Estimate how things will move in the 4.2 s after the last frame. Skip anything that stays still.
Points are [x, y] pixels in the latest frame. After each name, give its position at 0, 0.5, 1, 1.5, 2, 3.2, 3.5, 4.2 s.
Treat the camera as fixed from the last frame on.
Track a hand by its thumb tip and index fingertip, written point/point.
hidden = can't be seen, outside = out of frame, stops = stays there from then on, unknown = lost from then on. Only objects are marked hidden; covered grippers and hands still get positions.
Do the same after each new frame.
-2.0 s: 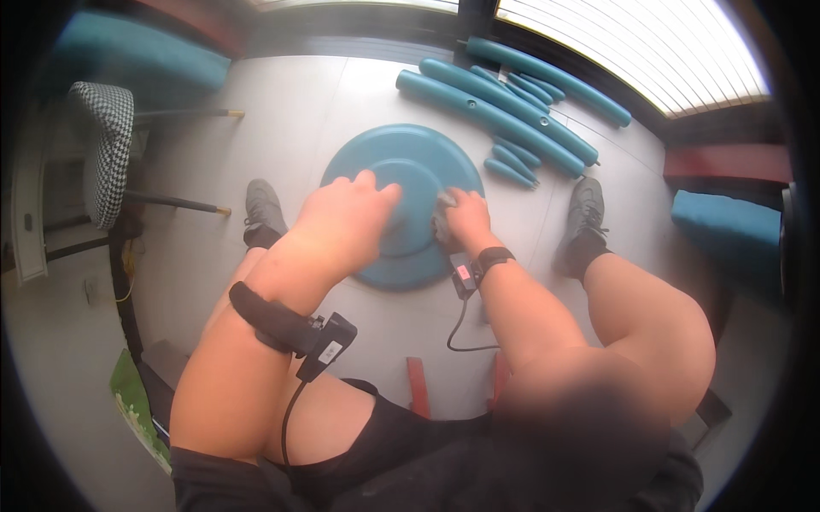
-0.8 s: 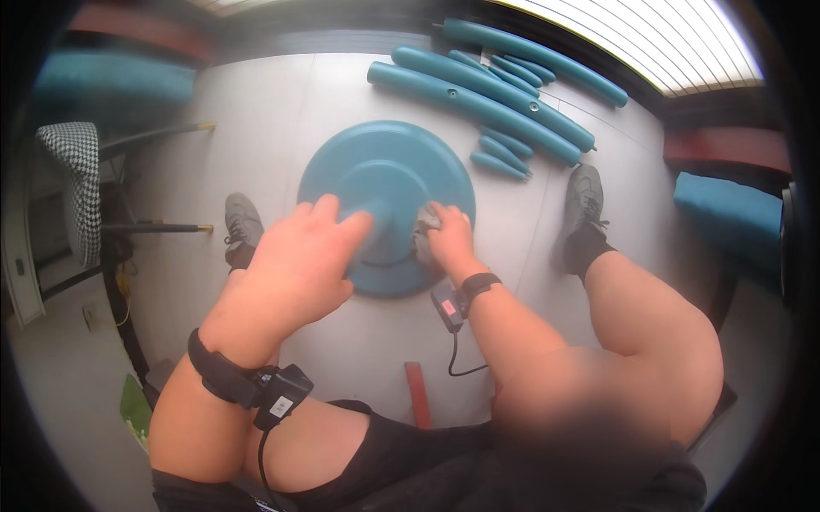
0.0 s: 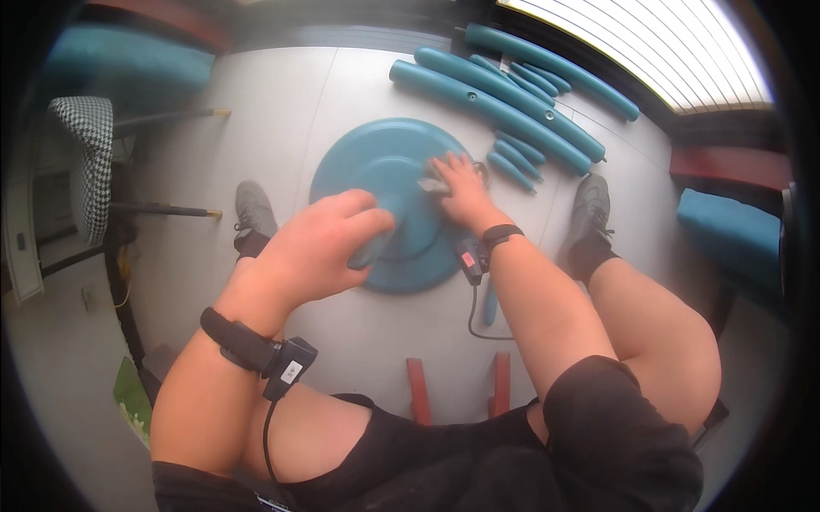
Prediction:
teal round stand base with pole: [396, 205] [397, 222] [392, 214] [393, 214] [396, 216] [405, 209] [397, 214] [385, 208]
gray cleaning cloth: [446, 183] [444, 253] [428, 187] [441, 230] [408, 230] [442, 158] [459, 204] [423, 159]
left hand: [361, 256]/[385, 228] [363, 267]/[369, 225] [367, 255]/[331, 210] [354, 277]/[359, 230] [352, 275]/[355, 228] [339, 269]/[380, 250] [341, 266]/[375, 250] [341, 269]/[377, 257]
right hand: [447, 198]/[433, 164] [447, 259]/[435, 228] [439, 196]/[429, 164] [417, 248]/[402, 224] [420, 226]/[409, 219] [446, 169]/[426, 149] [452, 222]/[432, 195] [433, 170]/[405, 149]

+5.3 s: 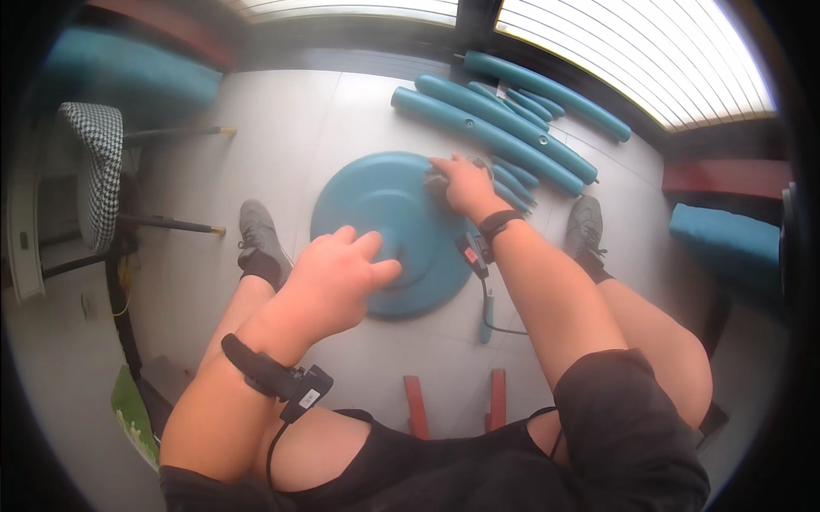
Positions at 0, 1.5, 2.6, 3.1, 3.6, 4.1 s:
teal round stand base with pole: [393, 234] [404, 228] [409, 230] [404, 235] [407, 253] [402, 248]
gray cleaning cloth: [446, 183] [453, 202] [437, 158] [475, 229] [404, 299] [456, 251]
left hand: [352, 284]/[384, 275] [386, 268]/[347, 237] [383, 251]/[357, 246] [385, 249]/[362, 244] [353, 273]/[398, 272] [365, 283]/[386, 285]
right hand: [448, 184]/[434, 161] [440, 220]/[420, 196] [437, 160]/[426, 153] [461, 252]/[470, 212] [409, 298]/[416, 276] [459, 255]/[471, 234]

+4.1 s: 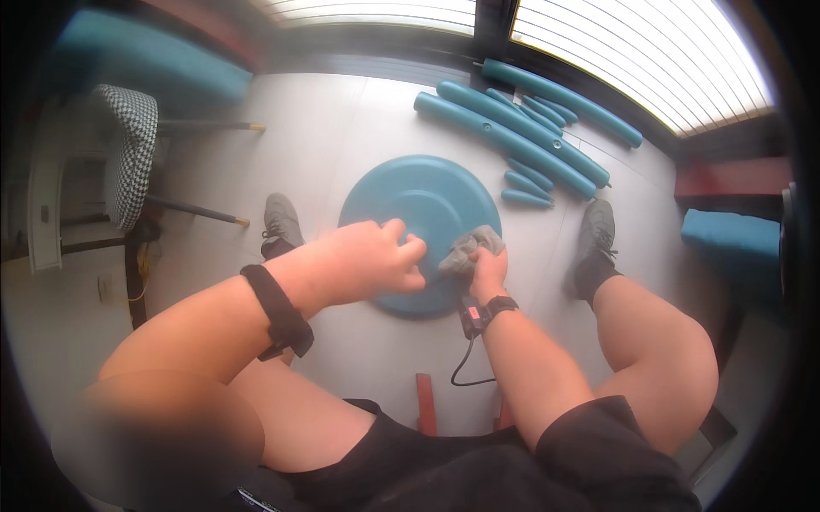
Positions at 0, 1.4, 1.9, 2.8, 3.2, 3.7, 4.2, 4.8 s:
teal round stand base with pole: [419, 234] [414, 219] [418, 220] [428, 207] [428, 215] [428, 230] [423, 217] [421, 217]
gray cleaning cloth: [470, 250] [426, 182] [450, 214] [409, 191] [471, 200] [458, 278] [471, 251] [475, 205]
short teal peg with screw tip: [527, 198] [527, 198] [527, 198] [527, 198] [530, 205] [572, 223] stops
left hand: [382, 267]/[402, 268] [400, 267]/[406, 237] [399, 268]/[402, 233] [405, 263]/[404, 236] [401, 261]/[400, 232] [402, 251]/[419, 219] [371, 266]/[387, 230] [419, 243]/[422, 217]
right hand: [473, 253]/[485, 234] [426, 213]/[404, 201] [453, 246]/[432, 225] [417, 210]/[391, 200] [476, 228]/[459, 196] [441, 303]/[456, 265] [473, 268]/[460, 238] [475, 227]/[455, 198]

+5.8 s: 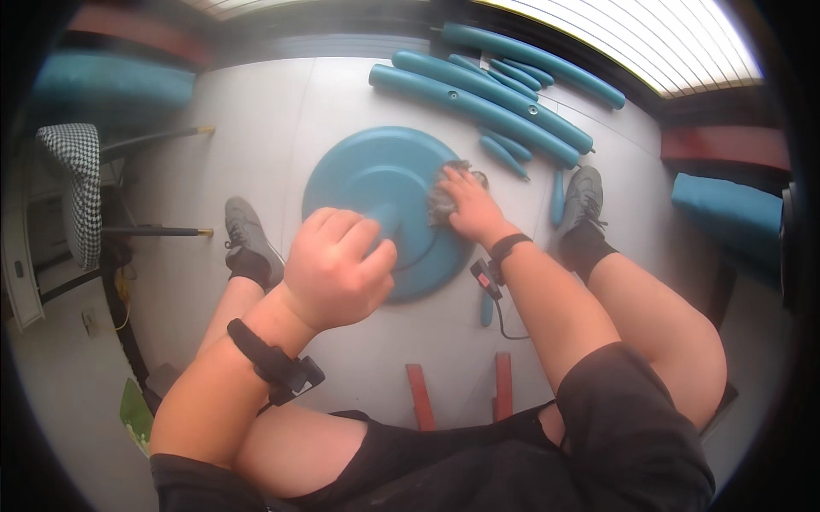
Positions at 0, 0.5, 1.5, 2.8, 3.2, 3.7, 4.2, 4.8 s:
teal round stand base with pole: [389, 214] [388, 219] [398, 223] [403, 202] [394, 196] [381, 190] [372, 190] [379, 207]
gray cleaning cloth: [452, 193] [452, 188] [435, 216] [451, 160] [429, 247] [432, 154] [418, 146] [409, 264]
left hand: [370, 265]/[379, 252] [344, 270]/[370, 258] [378, 243]/[349, 198] [345, 254]/[355, 214] [342, 236]/[332, 191] [349, 226]/[341, 194] [351, 226]/[342, 195] [346, 214]/[335, 187]
right hand: [456, 211]/[439, 186] [435, 206]/[443, 171] [432, 236]/[425, 203] [455, 176]/[450, 146] [422, 274]/[416, 239] [425, 162]/[421, 133] [413, 159]/[409, 125] [388, 283]/[419, 249]

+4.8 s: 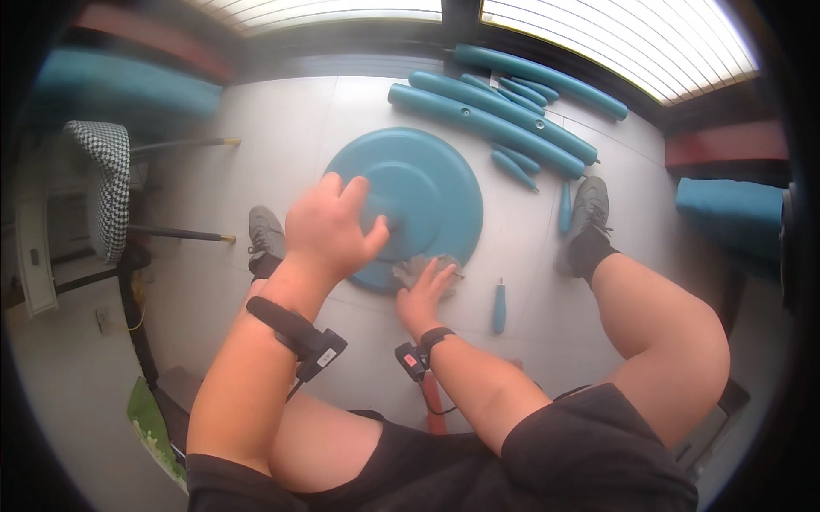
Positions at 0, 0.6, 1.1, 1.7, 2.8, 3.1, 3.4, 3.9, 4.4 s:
gray cleaning cloth: [425, 274] [439, 174] [445, 176] [441, 171] [455, 249] [406, 287] [414, 285] [531, 263] hidden
left hand: [370, 217]/[361, 193] [336, 253]/[370, 224] [345, 248]/[355, 207] [372, 229]/[333, 200] [380, 197]/[372, 191] [388, 197]/[376, 191] [388, 199]/[378, 193] [384, 196]/[376, 188] [357, 220]/[353, 213]
right hand: [405, 292]/[435, 259] [425, 192]/[408, 163] [438, 189]/[422, 163] [434, 187]/[416, 163] [462, 268]/[438, 260] [394, 310]/[376, 293] [414, 311]/[394, 307] [527, 251]/[530, 257] [493, 311]/[505, 311]

